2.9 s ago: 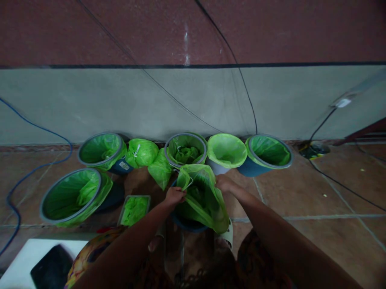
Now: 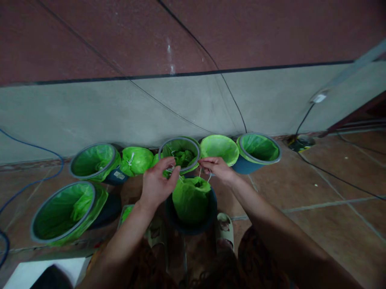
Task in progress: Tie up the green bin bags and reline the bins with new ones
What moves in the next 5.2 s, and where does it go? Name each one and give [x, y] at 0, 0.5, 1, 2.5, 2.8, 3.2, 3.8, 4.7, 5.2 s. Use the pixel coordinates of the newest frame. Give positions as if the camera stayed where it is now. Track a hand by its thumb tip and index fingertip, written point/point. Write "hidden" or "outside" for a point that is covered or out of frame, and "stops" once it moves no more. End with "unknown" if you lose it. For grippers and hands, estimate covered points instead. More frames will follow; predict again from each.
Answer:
filled green drawstring bin bag: [191, 200] [189, 203] [194, 202] [192, 206] [191, 207] [190, 206] [189, 204] [191, 208] [189, 209]
left hand: [179, 170]/[176, 161] [186, 164]/[187, 153] [191, 178]/[195, 184] [193, 184]/[201, 183] [191, 180]/[195, 177] [188, 178]/[189, 181] [181, 179]/[180, 186] [197, 181]/[195, 185] [193, 176]/[195, 180]
right hand: [200, 164]/[199, 163] [184, 177]/[186, 182] [198, 163]/[197, 162] [194, 184]/[193, 185] [194, 183]/[190, 183] [195, 176]/[194, 177] [208, 176]/[215, 179] [198, 163]/[189, 168] [190, 185]/[188, 181]

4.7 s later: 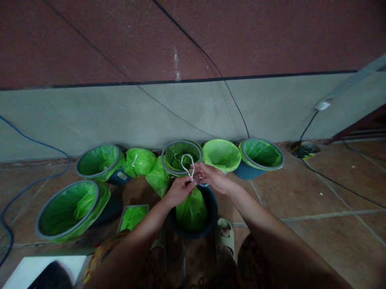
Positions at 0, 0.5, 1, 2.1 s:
left hand: [198, 184]/[196, 188] [194, 179]/[197, 183] [191, 176]/[191, 181] [192, 187]/[193, 185]
right hand: [199, 166]/[191, 171] [191, 188]/[189, 184] [193, 181]/[186, 180] [190, 184]/[193, 186]

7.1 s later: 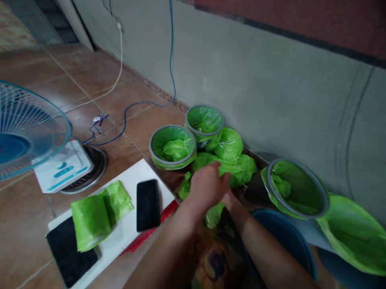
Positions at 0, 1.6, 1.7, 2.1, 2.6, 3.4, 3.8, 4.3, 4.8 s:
empty green bin bag: [214, 214] outside hidden hidden outside hidden hidden hidden hidden
left hand: [231, 179]/[222, 170] outside outside unknown

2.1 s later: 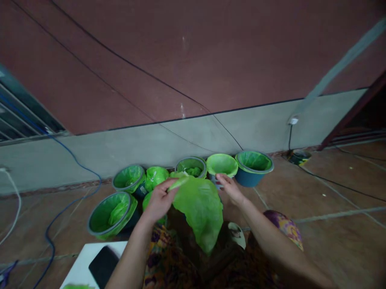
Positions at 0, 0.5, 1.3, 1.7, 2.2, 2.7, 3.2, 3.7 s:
empty green bin bag: [200, 209] [190, 220] [209, 213] [195, 206] [192, 222] [203, 216] [201, 211] [188, 206]
left hand: [180, 188]/[185, 185] [212, 247]/[223, 248] [161, 211]/[166, 206] [153, 201]/[158, 196] [179, 212]/[189, 219] [181, 198]/[184, 185] [174, 189]/[180, 184] [171, 185]/[176, 178]
right hand: [216, 174]/[215, 177] [199, 218]/[199, 215] [257, 167]/[258, 167] [254, 191]/[252, 190] [192, 204]/[188, 201] [207, 178]/[201, 179] [216, 184]/[210, 181] [205, 197]/[202, 196]

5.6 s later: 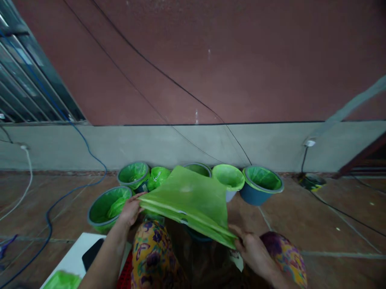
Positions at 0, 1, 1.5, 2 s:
empty green bin bag: [192, 202] [169, 253] [171, 249] [171, 247]
right hand: [240, 242]/[228, 228] outside unknown

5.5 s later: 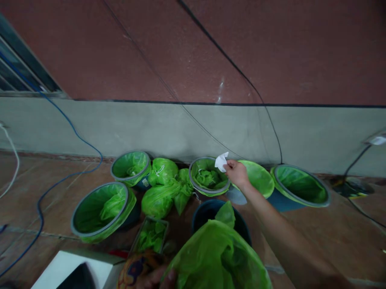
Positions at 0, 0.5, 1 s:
white paper scrap: [221, 161] [217, 169] [211, 180]
right hand: [225, 166]/[223, 167] [220, 172]/[219, 173] [224, 198]/[219, 197]

